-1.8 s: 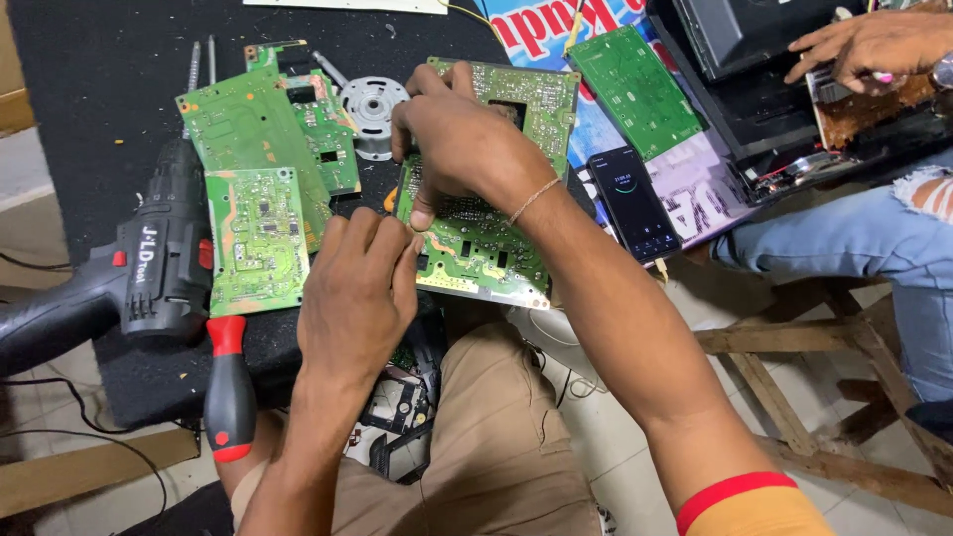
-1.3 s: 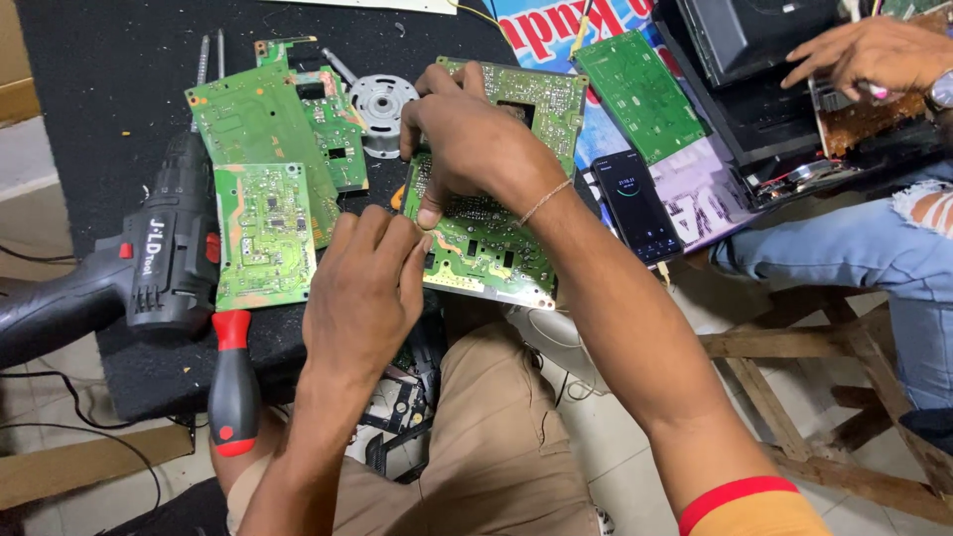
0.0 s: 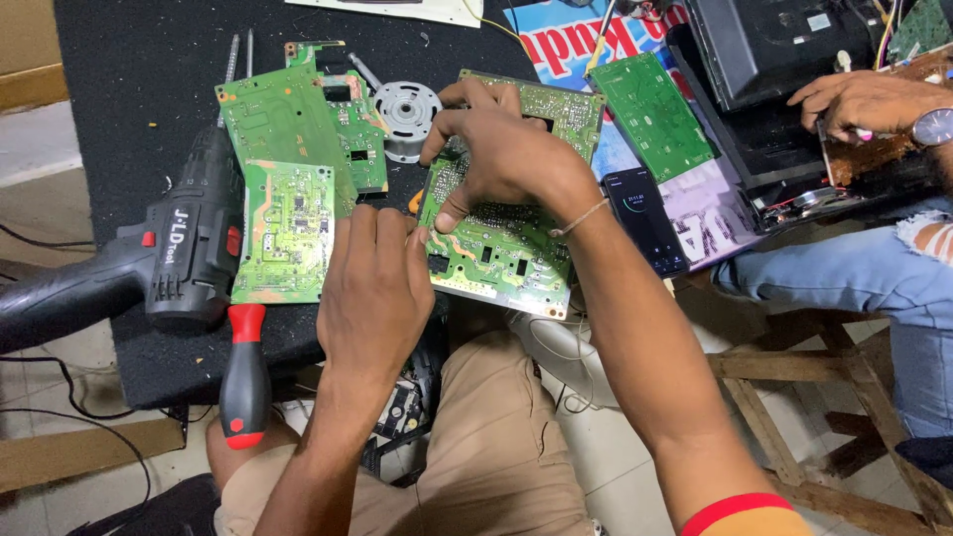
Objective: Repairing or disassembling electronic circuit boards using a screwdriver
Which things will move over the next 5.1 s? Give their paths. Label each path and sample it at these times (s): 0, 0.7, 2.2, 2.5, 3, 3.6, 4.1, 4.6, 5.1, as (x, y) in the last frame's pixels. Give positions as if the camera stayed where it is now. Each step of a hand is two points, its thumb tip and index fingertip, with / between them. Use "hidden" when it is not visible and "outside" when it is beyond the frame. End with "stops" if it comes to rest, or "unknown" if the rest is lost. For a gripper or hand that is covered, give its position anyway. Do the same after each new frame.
left hand: (416, 230)/(409, 237) (416, 231)/(401, 244) (415, 235)/(409, 244) (419, 237)/(409, 247) (429, 240)/(419, 245) stops
right hand: (447, 237)/(427, 163) (444, 234)/(424, 166) (428, 227)/(426, 166) stops

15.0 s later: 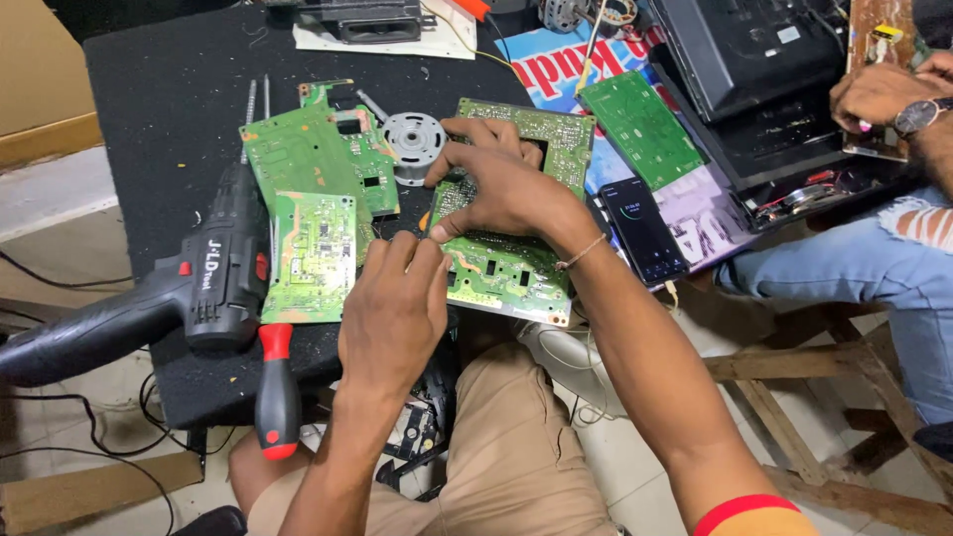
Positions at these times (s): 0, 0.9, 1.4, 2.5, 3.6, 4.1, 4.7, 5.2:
small yellow-handled tool: hidden hidden hidden hidden (425, 275) (425, 276) (400, 273) (381, 274)
left hand: (444, 257)/(437, 265) (446, 257)/(437, 265) (438, 253)/(430, 266) (437, 252)/(430, 266) (440, 259)/(433, 270) (437, 258)/(432, 267) (415, 251)/(421, 257) (390, 248)/(392, 253)
right hand: (428, 244)/(432, 185) (429, 243)/(432, 184) (428, 244)/(433, 185) (431, 242)/(433, 184) (430, 243)/(432, 184) (430, 243)/(432, 183) (428, 242)/(429, 183) (449, 213)/(449, 167)

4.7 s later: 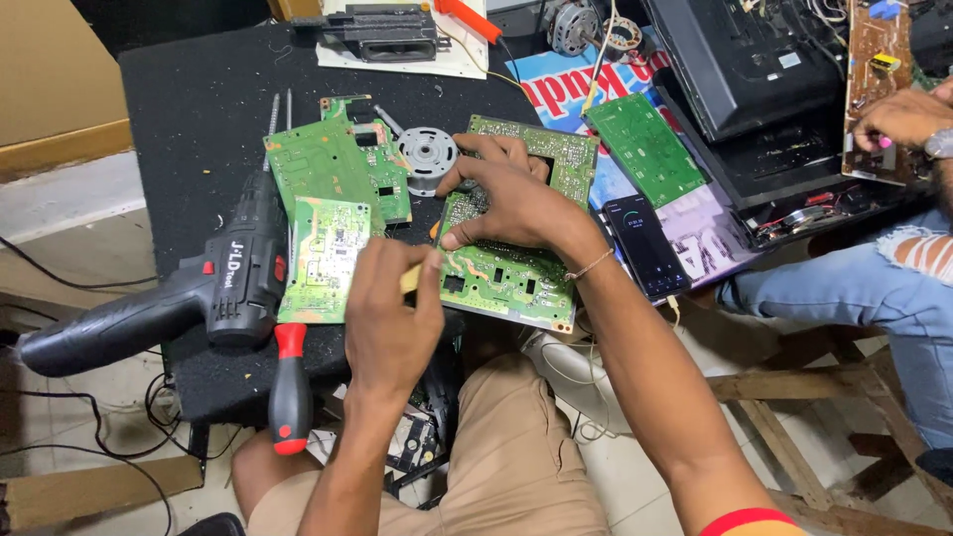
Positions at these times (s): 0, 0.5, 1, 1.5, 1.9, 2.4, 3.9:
small yellow-handled tool: (412, 277) (394, 277) (409, 270) (422, 263) (431, 276) (432, 264) hidden
left hand: (427, 256)/(433, 262) (404, 252)/(405, 257) (413, 253)/(410, 261) (428, 253)/(424, 258) (451, 265)/(439, 262) (449, 252)/(442, 248) (444, 248)/(442, 252)
right hand: (439, 249)/(441, 194) (460, 222)/(461, 178) (463, 361)/(463, 275) (534, 323)/(523, 290) (496, 267)/(485, 193) (474, 269)/(468, 187) (469, 256)/(449, 156)

